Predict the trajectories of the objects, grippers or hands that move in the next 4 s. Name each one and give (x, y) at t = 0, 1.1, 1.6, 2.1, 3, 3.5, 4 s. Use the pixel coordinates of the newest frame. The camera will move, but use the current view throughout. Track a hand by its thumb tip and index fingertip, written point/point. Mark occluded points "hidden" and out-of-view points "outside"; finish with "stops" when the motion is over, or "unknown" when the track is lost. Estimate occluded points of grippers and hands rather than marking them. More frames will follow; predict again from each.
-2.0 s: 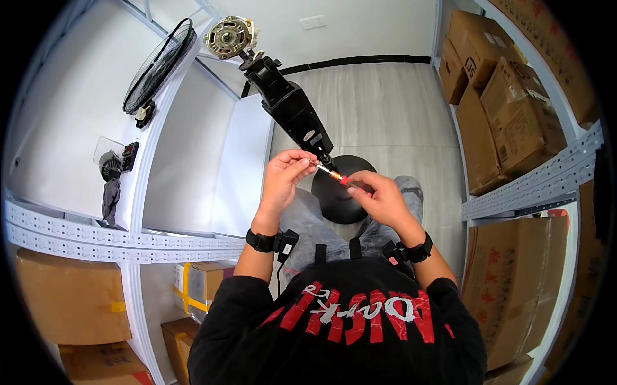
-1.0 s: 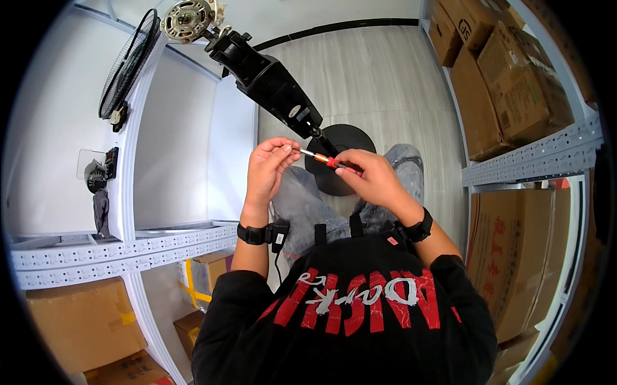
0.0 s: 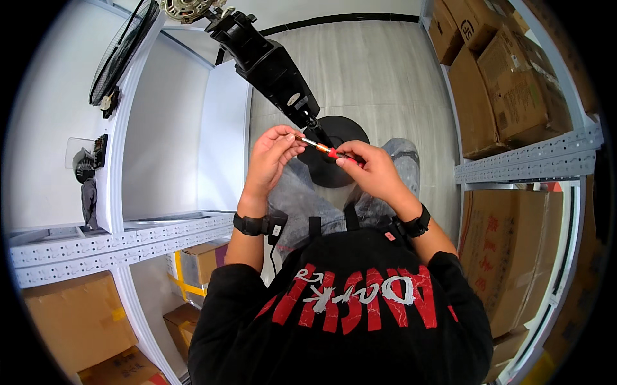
red and black screwdriver: (331, 152) (330, 98) (327, 93) (321, 86) stops
small dark screw: (296, 136) (301, 76) (298, 75) (288, 67) hidden hidden hidden
left hand: (287, 135)/(294, 132) (280, 80)/(258, 57) (279, 78)/(265, 62) (282, 77)/(267, 64) (286, 77)/(271, 63) stops
right hand: (340, 165)/(340, 154) (339, 110)/(341, 102) (334, 103)/(337, 94) (330, 96)/(334, 90) (330, 94)/(337, 84) (328, 93)/(337, 88) (326, 94)/(340, 90)

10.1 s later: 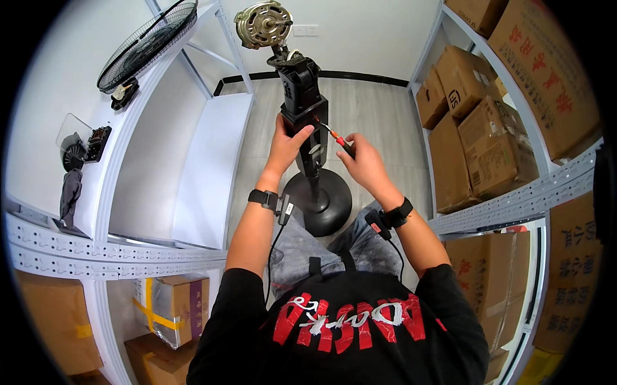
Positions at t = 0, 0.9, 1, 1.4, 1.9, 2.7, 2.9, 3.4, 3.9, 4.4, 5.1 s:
red and black screwdriver: (339, 141) (338, 141) (339, 139) (338, 138) (340, 138) (340, 140) (340, 138) (340, 139) (341, 136) (349, 139) (366, 149)
left hand: (311, 126)/(297, 111) (308, 126)/(292, 110) (308, 127)/(293, 111) (307, 127)/(293, 112) (309, 127)/(295, 112) (311, 127)/(297, 112) (311, 128)/(297, 112) (311, 129)/(296, 112) (310, 148)/(300, 128) (315, 148)/(301, 124) (134, 129)/(133, 122)
right hand: (342, 147)/(349, 147) (341, 148)/(348, 142) (343, 148)/(350, 144) (341, 148)/(348, 150) (345, 147)/(351, 147) (344, 147)/(350, 143) (345, 149)/(351, 145) (344, 144)/(345, 146) (350, 149)/(349, 139) (351, 140)/(349, 144) (371, 157)/(368, 156)

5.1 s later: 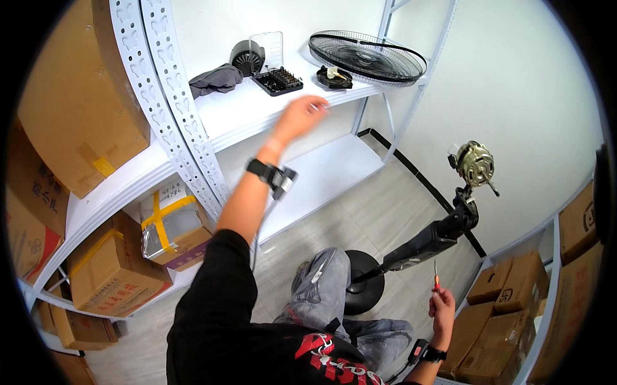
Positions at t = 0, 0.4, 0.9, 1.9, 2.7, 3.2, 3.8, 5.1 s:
red and black screwdriver: (437, 286) (444, 296) (443, 294) (450, 286) (431, 284) (431, 283) (427, 287) (420, 288)
small dark screw: hidden hidden hidden (332, 69) (423, 251) (419, 252) (414, 259) (409, 263)
left hand: (326, 115)/(329, 109) (259, 78)/(260, 78) (263, 86)/(262, 86) (326, 70)/(328, 67) (417, 247)/(421, 246) (415, 247)/(419, 247) (410, 254)/(413, 254) (407, 256)/(409, 259)
right hand: (435, 294)/(434, 291) (437, 302)/(440, 301) (438, 298)/(440, 299) (448, 296)/(448, 288) (427, 296)/(433, 283) (429, 295)/(435, 283) (426, 301)/(432, 289) (420, 300)/(427, 290)

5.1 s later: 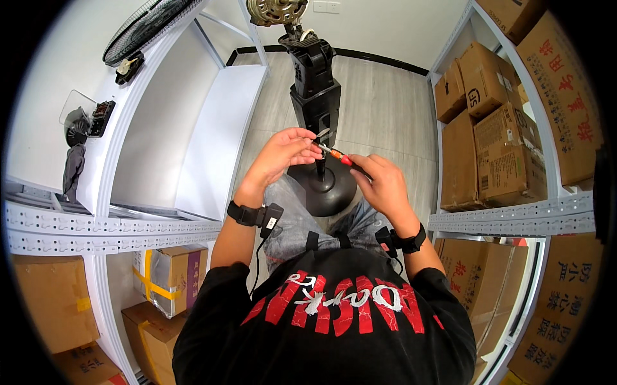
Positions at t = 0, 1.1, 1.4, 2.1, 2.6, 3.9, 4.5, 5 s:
red and black screwdriver: (345, 160) (337, 148) (331, 144) (352, 129) (332, 140) stops
black pedestal fan stand with exposed motor: (317, 108) (326, 108) (325, 105) (333, 102) (321, 100) stops
left hand: (307, 138)/(314, 138) (322, 134)/(315, 112) (324, 131)/(315, 108) (338, 121)/(325, 94) (325, 130)/(313, 103) (321, 132)/(314, 112) stops
right hand: (356, 172)/(354, 158) (342, 159)/(345, 148) (337, 156)/(342, 147) (352, 135)/(361, 130) (331, 149)/(344, 143) (334, 156)/(344, 153) stops

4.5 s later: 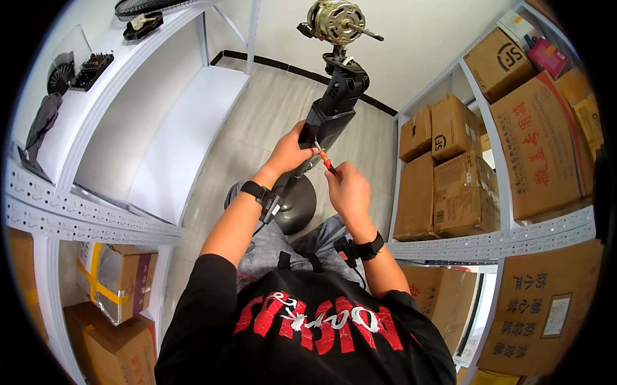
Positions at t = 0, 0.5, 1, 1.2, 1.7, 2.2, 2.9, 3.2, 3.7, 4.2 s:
right hand: (329, 173)/(339, 174) (330, 172)/(342, 173) (327, 171)/(334, 171) (329, 172)/(342, 169) (332, 168)/(332, 173) (327, 172)/(334, 172) (333, 174)/(335, 163) (330, 168)/(330, 165) (331, 174)/(338, 164) (335, 167)/(330, 168)

